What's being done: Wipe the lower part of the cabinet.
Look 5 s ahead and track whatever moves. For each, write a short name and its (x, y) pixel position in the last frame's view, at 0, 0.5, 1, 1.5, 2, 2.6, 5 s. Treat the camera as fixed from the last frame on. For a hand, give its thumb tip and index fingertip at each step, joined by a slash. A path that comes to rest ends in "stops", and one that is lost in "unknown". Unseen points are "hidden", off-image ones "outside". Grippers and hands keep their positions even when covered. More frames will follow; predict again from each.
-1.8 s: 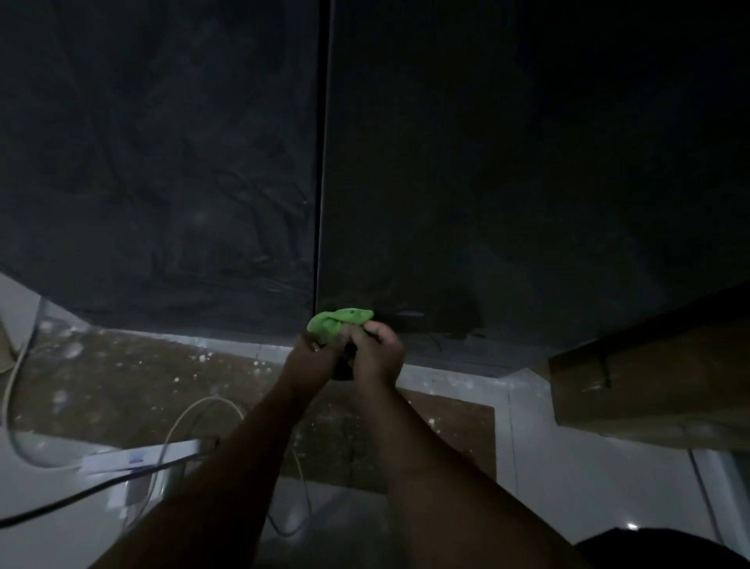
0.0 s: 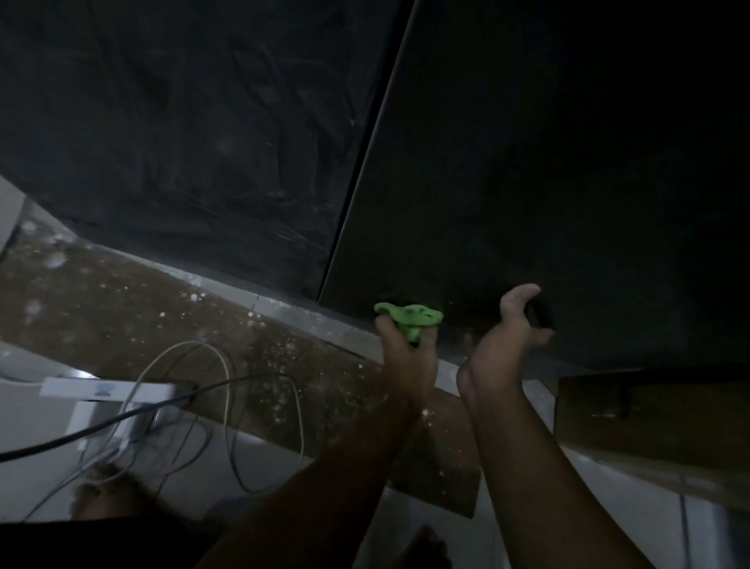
green and gray cleaning cloth: (409, 318) (353, 320) (379, 325) (476, 332) (448, 309) (534, 367) (489, 368)
left hand: (428, 328)/(396, 307) (367, 316)/(350, 316) (391, 329)/(361, 326) (483, 332)/(459, 322) (462, 313)/(437, 312) (538, 371)/(523, 366) (492, 368)/(474, 360)
right hand: (520, 277)/(544, 320) (512, 291)/(543, 323) (521, 293)/(546, 317) (681, 370)/(737, 375) (694, 363)/(719, 361) (660, 370)/(671, 354) (633, 366)/(583, 362)

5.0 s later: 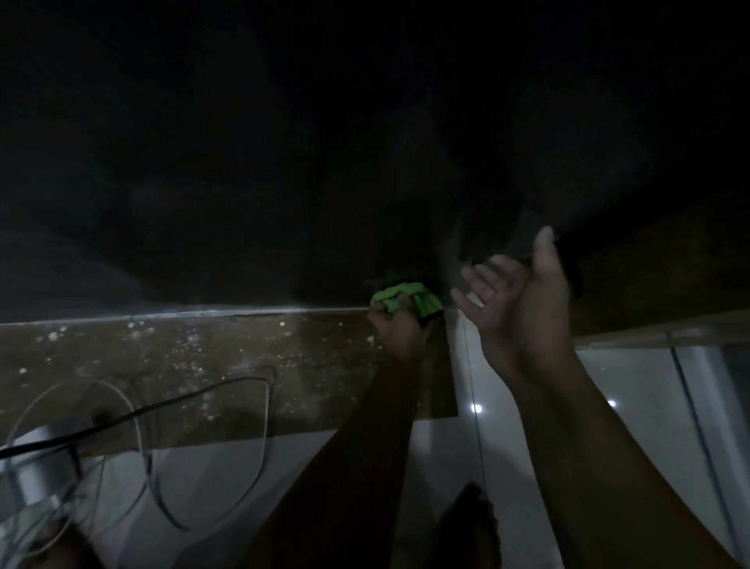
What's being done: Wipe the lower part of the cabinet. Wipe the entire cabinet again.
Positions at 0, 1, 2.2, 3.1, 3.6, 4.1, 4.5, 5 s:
green and gray cleaning cloth: (407, 299) (529, 250) (440, 300) (424, 303) (318, 306) (195, 310) (113, 221) hidden
left hand: (406, 299)/(390, 297) (421, 266)/(446, 263) (263, 262)/(270, 272) unknown
right hand: (535, 236)/(494, 254) (545, 244)/(546, 245) (457, 298)/(456, 282) (440, 299)/(434, 287) unknown

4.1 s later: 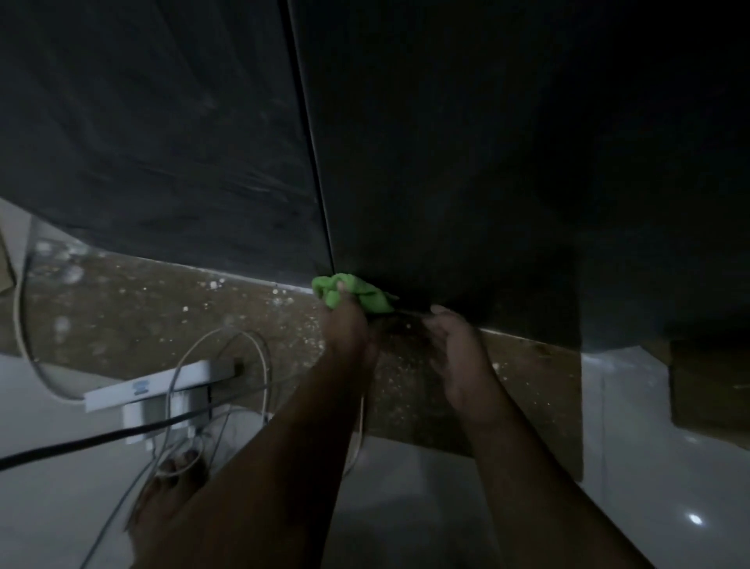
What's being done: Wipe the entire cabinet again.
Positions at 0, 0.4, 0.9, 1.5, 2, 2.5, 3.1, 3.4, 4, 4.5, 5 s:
green and gray cleaning cloth: (353, 293) (372, 191) hidden hidden hidden hidden hidden hidden hidden hidden hidden
left hand: (345, 280)/(357, 282) (320, 172)/(351, 203) unknown
right hand: (426, 317)/(421, 308) (438, 249)/(423, 263) unknown

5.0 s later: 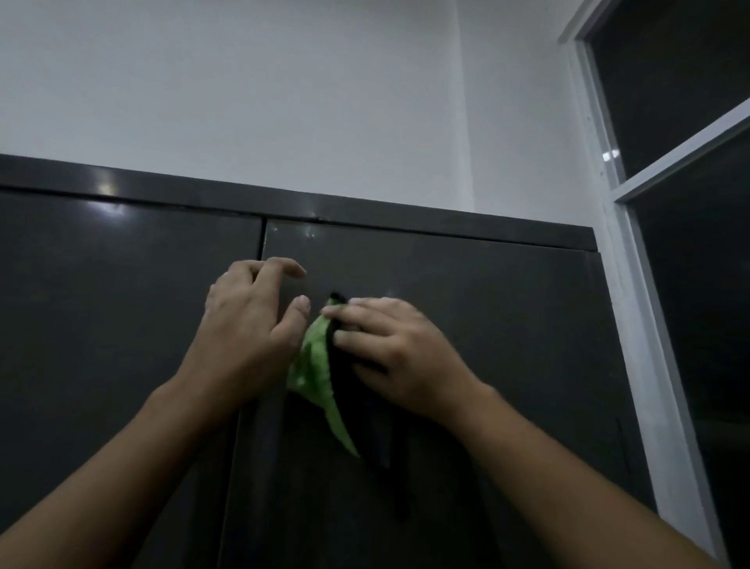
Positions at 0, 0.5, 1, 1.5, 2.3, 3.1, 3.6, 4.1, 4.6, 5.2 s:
green and gray cleaning cloth: (328, 373) (286, 229) (233, 216) (22, 243) (114, 338) outside outside outside outside outside
left hand: (304, 300)/(305, 271) (326, 250)/(323, 207) (283, 253)/(268, 202) outside/(8, 206) (122, 401)/(151, 351) outside outside outside outside outside
right hand: (352, 353)/(335, 335) (314, 237)/(311, 198) (305, 259)/(276, 209) (252, 287)/(247, 239) (209, 287)/(236, 235) outside/(17, 273) outside/(27, 279) outside/(24, 280) outside/(27, 278) outside

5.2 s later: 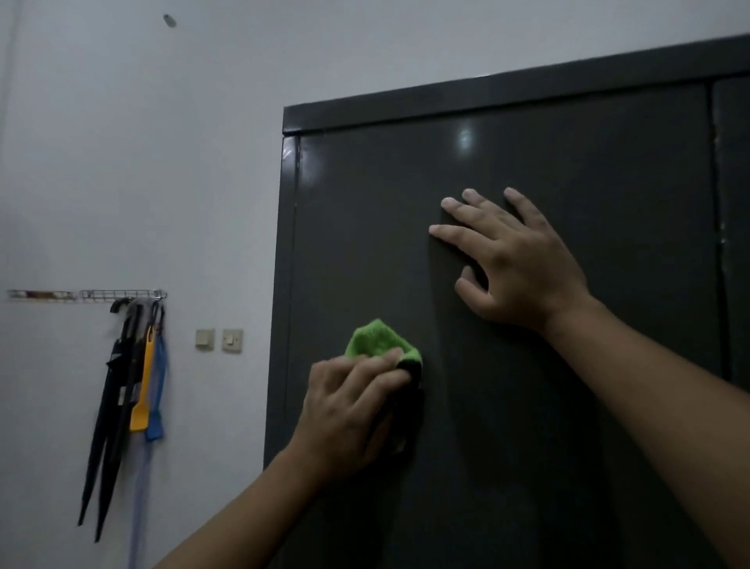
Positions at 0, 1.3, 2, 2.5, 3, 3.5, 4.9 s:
green and gray cleaning cloth: (384, 358) (334, 444) (397, 551) (539, 486) outside (611, 467) outside
left hand: (400, 409)/(405, 367) (339, 440)/(330, 421) outside/(410, 542) (576, 532)/(571, 484) outside (625, 481)/(618, 452) outside
right hand: (465, 269)/(442, 224) (432, 302)/(421, 240) (498, 395)/(463, 354) (694, 481)/(673, 414) outside outside outside

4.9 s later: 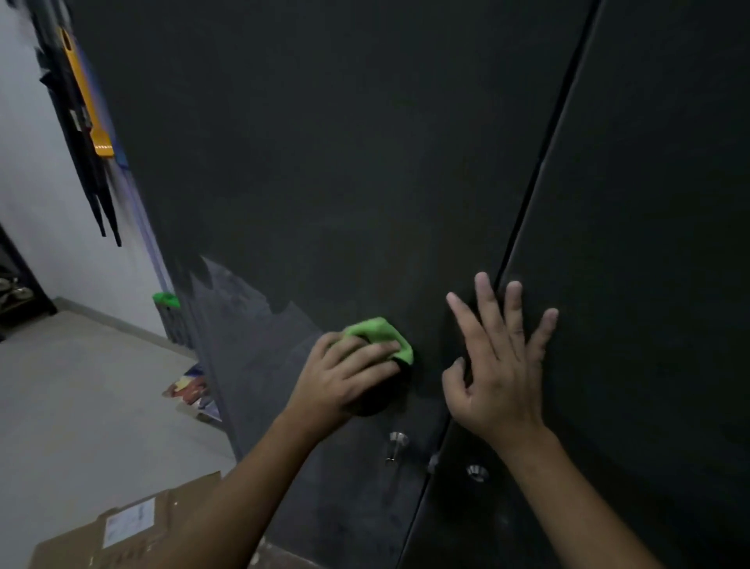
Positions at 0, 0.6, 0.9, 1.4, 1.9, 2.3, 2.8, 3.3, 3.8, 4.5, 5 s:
green and gray cleaning cloth: (379, 352) (215, 270) (249, 329) (218, 279) (324, 359) (207, 278) (216, 356) (199, 318) (230, 350) (248, 323) (337, 358)
left hand: (382, 371)/(397, 357) (215, 270)/(199, 250) (250, 339)/(247, 316) (225, 280)/(198, 259) (324, 373)/(330, 350) (206, 278)/(188, 261) (195, 341)/(187, 348) (173, 303)/(164, 306) (209, 337)/(202, 345) (239, 322)/(229, 310) (348, 367)/(346, 354)
right hand: (460, 355)/(459, 286) (363, 331)/(358, 255) (332, 327)/(358, 253) (338, 332)/(355, 262) (362, 342)/(343, 289) (311, 283)/(288, 249) (301, 287)/(278, 247) (301, 288)/(277, 251) (300, 288)/(281, 249) (301, 287)/(280, 249) (336, 291)/(310, 267)

